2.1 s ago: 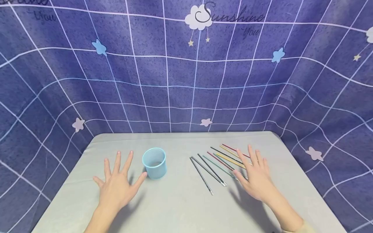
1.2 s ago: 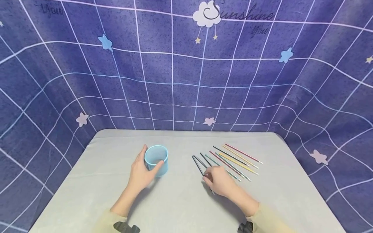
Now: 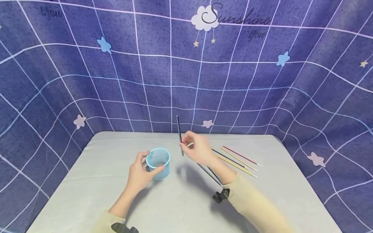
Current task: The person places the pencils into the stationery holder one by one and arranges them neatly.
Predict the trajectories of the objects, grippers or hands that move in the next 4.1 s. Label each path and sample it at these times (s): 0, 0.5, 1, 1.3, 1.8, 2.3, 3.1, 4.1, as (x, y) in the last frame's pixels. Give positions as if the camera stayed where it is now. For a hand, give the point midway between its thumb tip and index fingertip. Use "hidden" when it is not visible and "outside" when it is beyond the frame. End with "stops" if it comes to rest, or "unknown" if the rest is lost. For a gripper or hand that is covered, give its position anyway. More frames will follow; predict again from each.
dark blue pencil: (180, 136) (157, 140) (153, 149) (152, 150) (152, 153) stops
dark blue pencil: (207, 173) (207, 173) (207, 173) (207, 173) (207, 173) (207, 173) (208, 173) (197, 146)
right hand: (177, 144) (155, 146) (151, 154) (151, 155) (153, 153) (181, 142) (199, 169) (191, 141)

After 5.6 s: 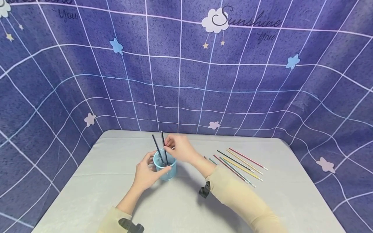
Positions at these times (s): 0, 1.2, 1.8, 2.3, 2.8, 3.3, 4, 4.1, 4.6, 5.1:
dark blue pencil: (206, 158) (206, 158) (206, 158) (206, 158) (206, 158) (216, 172) (214, 163) (213, 160) (197, 139) (176, 131)
right hand: (161, 146) (163, 145) (194, 139) (205, 149) (210, 164) (210, 168) (208, 158) (207, 154) (192, 135) (174, 129)

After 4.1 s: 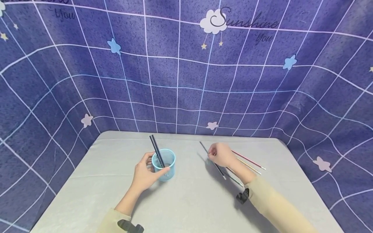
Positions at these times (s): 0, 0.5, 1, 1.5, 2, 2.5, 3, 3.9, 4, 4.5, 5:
dark blue pencil: (212, 160) (195, 139) (175, 132) (166, 147) (163, 152) (161, 152) stops
teal green pencil: (232, 179) (232, 179) (232, 179) (232, 179) (232, 179) (232, 179) (232, 179) (232, 179) (232, 179) (222, 172) (220, 165)
right hand: (206, 155) (191, 135) (172, 129) (163, 143) (159, 149) (157, 149) (173, 141) (209, 155) (211, 158) (215, 167) (213, 159)

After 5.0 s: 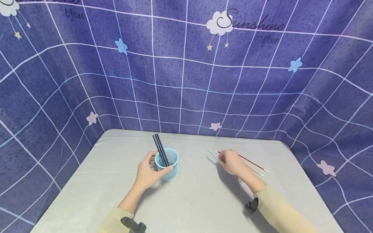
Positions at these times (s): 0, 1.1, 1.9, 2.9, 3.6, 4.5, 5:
teal green pencil: (224, 165) (188, 131) (169, 147) (166, 151) stops
red pencil: (233, 170) (233, 170) (233, 170) (233, 170) (233, 170) (232, 171) (228, 160)
right hand: (216, 160) (185, 130) (165, 144) (164, 146) (215, 149) (225, 168) (222, 160)

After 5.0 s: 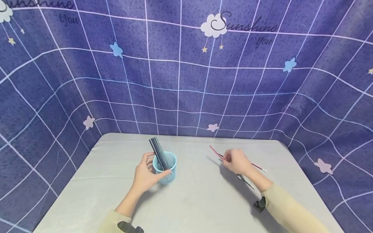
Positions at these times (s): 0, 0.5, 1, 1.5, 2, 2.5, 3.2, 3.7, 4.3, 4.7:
red pencil: (226, 161) (214, 138) (195, 130) (176, 138) (166, 145) (164, 150) (162, 153) (164, 150) stops
right hand: (220, 161) (210, 139) (191, 133) (174, 139) (165, 146) (162, 150) (162, 151) (176, 143) (212, 147) (222, 160)

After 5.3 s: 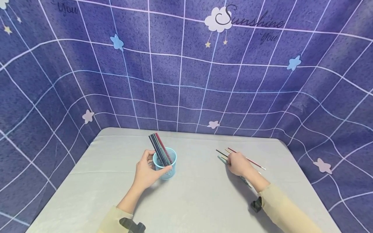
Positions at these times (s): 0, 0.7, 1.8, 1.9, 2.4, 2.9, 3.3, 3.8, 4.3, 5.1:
teal green pencil: (235, 170) (218, 146) (198, 142) (197, 141) (179, 144) (168, 152) (161, 154) (158, 153) stops
right hand: (226, 165) (213, 139) (193, 140) (192, 140) (175, 141) (165, 150) (158, 153) (154, 153) (167, 145) (216, 143)

